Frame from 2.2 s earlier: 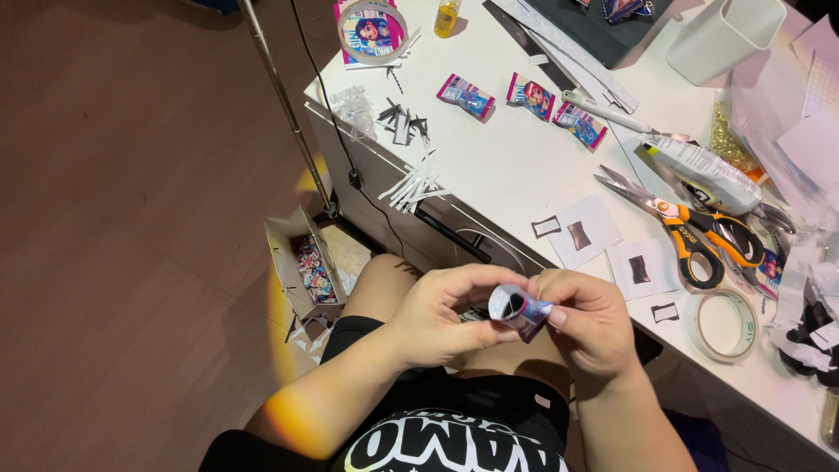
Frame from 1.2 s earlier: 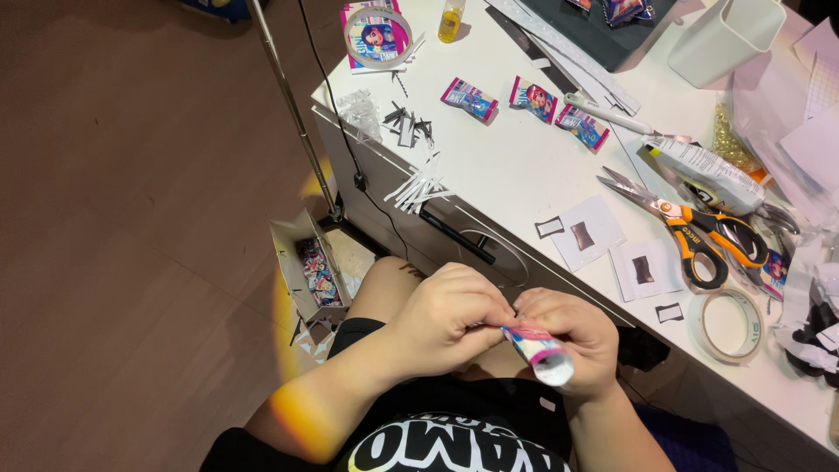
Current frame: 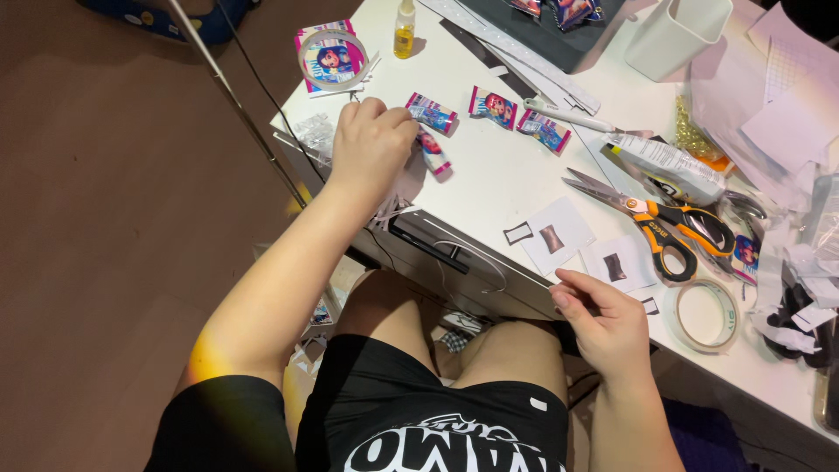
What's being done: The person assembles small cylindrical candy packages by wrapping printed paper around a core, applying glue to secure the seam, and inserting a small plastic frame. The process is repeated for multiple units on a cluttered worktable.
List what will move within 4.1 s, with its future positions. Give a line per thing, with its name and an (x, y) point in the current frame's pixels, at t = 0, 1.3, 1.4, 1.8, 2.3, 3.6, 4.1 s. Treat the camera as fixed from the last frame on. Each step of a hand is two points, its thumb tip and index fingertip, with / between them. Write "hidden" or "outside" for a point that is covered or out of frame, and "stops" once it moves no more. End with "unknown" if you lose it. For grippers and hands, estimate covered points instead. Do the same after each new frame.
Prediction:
pink printed candy wrapper with blue-haired character: (553, 236) (543, 227) (542, 224) (535, 224) (528, 221) (520, 213) (515, 252)
left hand: (411, 126)/(408, 134) (501, 206)/(507, 202) (483, 191)/(491, 187) (473, 231)/(485, 215) (470, 263)/(480, 249) (513, 251)/(520, 239) (509, 270)/(504, 258)
right hand: (557, 295)/(561, 275) (560, 221)/(565, 182) (560, 216)/(564, 179) (580, 240)/(564, 223) (545, 249)/(541, 238) (533, 230)/(524, 223) (525, 272)/(516, 266)

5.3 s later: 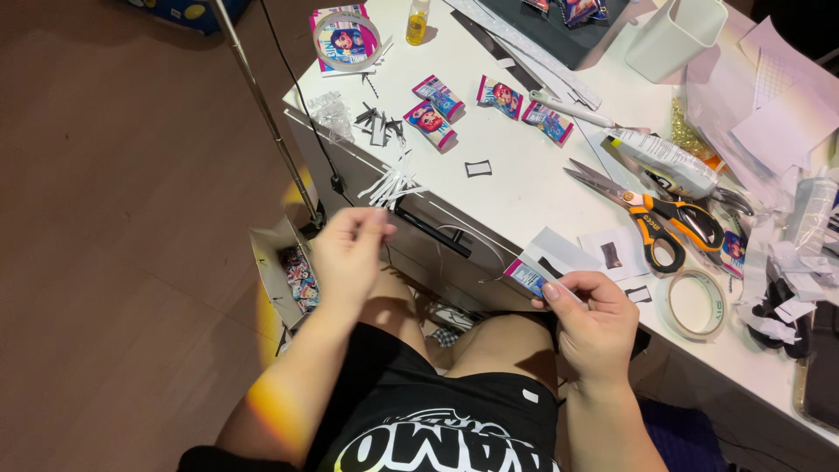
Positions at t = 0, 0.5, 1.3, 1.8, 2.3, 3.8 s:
pink printed candy wrapper with blue-haired character: (545, 266) (531, 274) (519, 276) (521, 280) (521, 264) (499, 260)
left hand: (377, 212)/(387, 217) (395, 239)/(401, 239) (495, 282)/(494, 271) (490, 281)/(493, 280) (491, 280)/(484, 243) (478, 293)/(490, 290)
right hand: (550, 283)/(559, 285) (530, 291)/(539, 290) (513, 293)/(524, 294) (516, 294)/(527, 295) (538, 284)/(563, 271) (500, 288)/(497, 289)

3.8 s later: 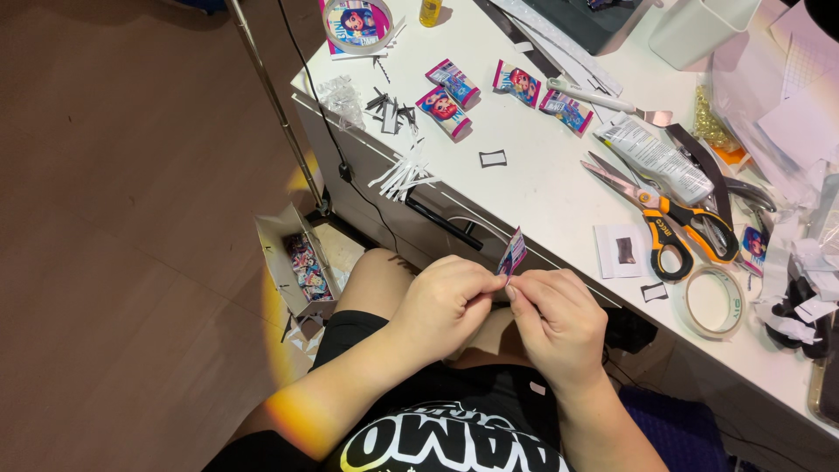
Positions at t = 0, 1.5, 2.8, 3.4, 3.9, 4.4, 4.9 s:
pink printed candy wrapper with blue-haired character: (513, 256) (478, 261) (494, 269) (496, 286) (502, 286) (490, 301) (496, 303)
left hand: (489, 289)/(502, 286) (445, 244)/(451, 241) (477, 286)/(472, 259) (488, 300)/(489, 251) (491, 302)/(491, 254) (506, 283)/(487, 205) (473, 246)/(474, 202)
right hand: (513, 285)/(510, 286) (674, 239)/(662, 242) (518, 264)/(525, 258) (515, 295)/(524, 271) (504, 289)/(519, 267) (497, 302)/(510, 280) (498, 302)/(526, 249)

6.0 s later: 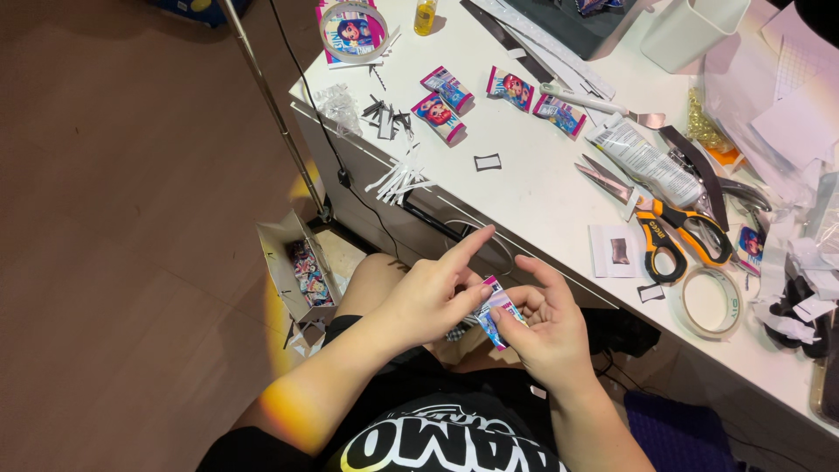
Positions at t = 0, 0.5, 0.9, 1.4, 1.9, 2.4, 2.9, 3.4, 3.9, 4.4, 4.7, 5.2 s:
left hand: (484, 292)/(492, 228) (484, 294)/(492, 230) (469, 281)/(486, 230) (477, 287)/(491, 238) (476, 290)/(493, 237) (478, 298)/(488, 238) (472, 299)/(488, 235) (486, 302)/(489, 244) (466, 260)/(466, 273) (487, 284)/(475, 298) (484, 295)/(487, 281) (466, 260)/(464, 269)

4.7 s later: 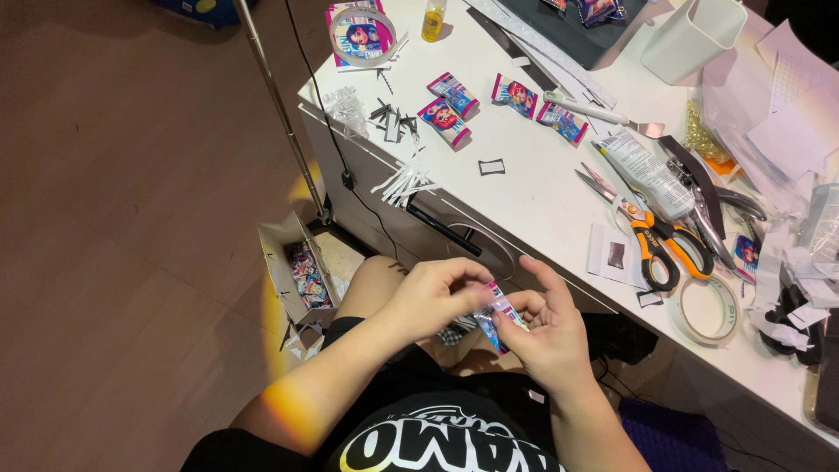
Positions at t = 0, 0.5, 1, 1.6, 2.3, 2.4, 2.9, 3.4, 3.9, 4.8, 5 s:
pink printed candy wrapper with blue-haired character: (498, 317) (495, 316) (492, 320) (493, 317) (492, 305) (492, 302) (494, 285) (512, 305) (491, 297) (453, 260) (454, 260)
orange and black scissors: (648, 220) (648, 220) (648, 220) (648, 220) (648, 220) (648, 220) (648, 220) (648, 220) (648, 220) (651, 222) (668, 213)
left hand: (488, 297)/(491, 283) (471, 261)/(468, 271) (452, 240)/(453, 247) (494, 307)/(489, 283) (487, 306)/(488, 248) (487, 307)/(490, 249) (466, 278)/(472, 249) (490, 299)/(486, 294) (467, 284)/(463, 280) (430, 254)/(429, 248) (431, 255)/(429, 249)
right hand: (496, 318)/(523, 261) (495, 320)/(523, 262) (493, 322)/(520, 265) (492, 320)/(520, 263) (500, 298)/(498, 295) (500, 300)/(499, 297) (549, 285)/(538, 302) (488, 310)/(528, 266) (526, 306)/(544, 260) (663, 265)/(666, 233) (689, 257)/(688, 225)

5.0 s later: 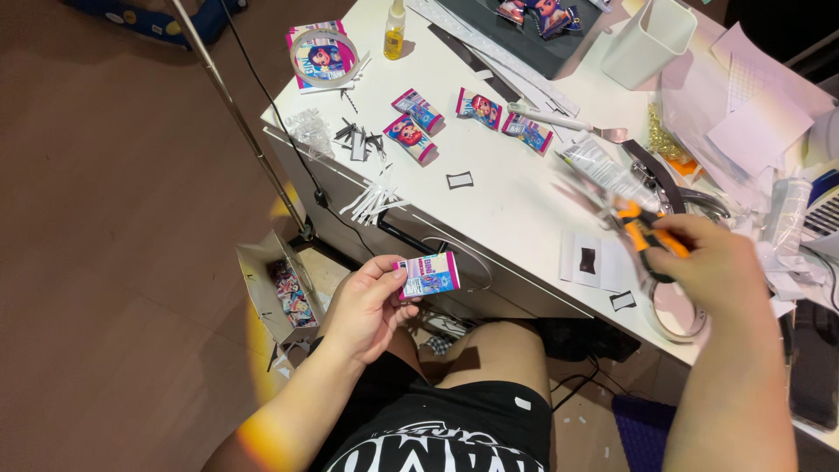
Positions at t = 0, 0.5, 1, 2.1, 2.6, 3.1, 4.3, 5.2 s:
pink printed candy wrapper with blue-haired character: (427, 274) (451, 280) (481, 284) (468, 315) (464, 327) (463, 322) (469, 333) (485, 329)
orange and black scissors: (632, 216) (675, 192) stops
left hand: (403, 271)/(402, 265) (424, 278)/(423, 270) (453, 292)/(450, 283) (438, 300)/(458, 279) (452, 304)/(455, 298) (449, 305)/(448, 302) (458, 312)/(460, 315) (453, 313)/(454, 306)
right hand: (656, 258)/(654, 227) (699, 223)/(695, 218) (500, 295)/(515, 283) (490, 335)/(490, 331) (457, 365)/(473, 337) (440, 347)/(465, 329) (460, 348)/(469, 340) (468, 348)/(494, 343)

